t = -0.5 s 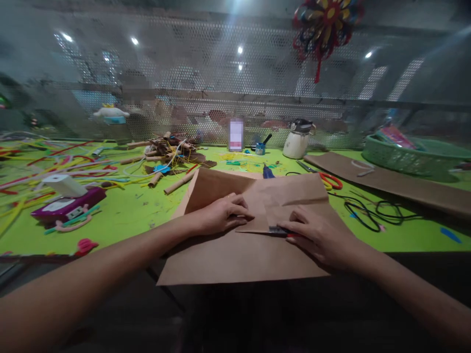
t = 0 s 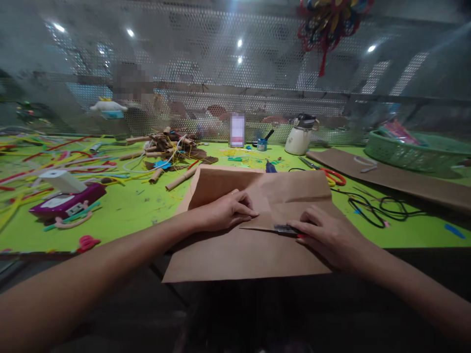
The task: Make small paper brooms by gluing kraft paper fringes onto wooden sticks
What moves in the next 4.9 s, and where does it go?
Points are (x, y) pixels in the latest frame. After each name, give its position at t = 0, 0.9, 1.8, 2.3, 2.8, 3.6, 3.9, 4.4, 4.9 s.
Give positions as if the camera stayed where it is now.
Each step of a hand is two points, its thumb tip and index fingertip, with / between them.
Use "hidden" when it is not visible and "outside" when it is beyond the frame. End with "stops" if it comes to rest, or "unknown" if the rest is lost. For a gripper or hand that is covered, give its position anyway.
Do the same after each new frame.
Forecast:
red-handled scissors: (296, 232) (293, 236) (294, 235) (282, 237) (312, 205) (347, 199) stops
left hand: (251, 218)/(260, 219) (252, 218)/(260, 220) (250, 217)/(260, 218) (250, 216)/(258, 219) (248, 217)/(257, 218) (247, 210)/(247, 216) (241, 210)/(250, 211) (247, 211)/(247, 192) (248, 214)/(248, 198)
right hand: (299, 237)/(287, 229) (299, 240)/(289, 237) (297, 240)/(286, 236) (286, 242)/(284, 246) (318, 216)/(308, 205) (282, 200)/(274, 195) (265, 209)/(256, 208) (270, 214)/(259, 215) (270, 199)/(264, 195)

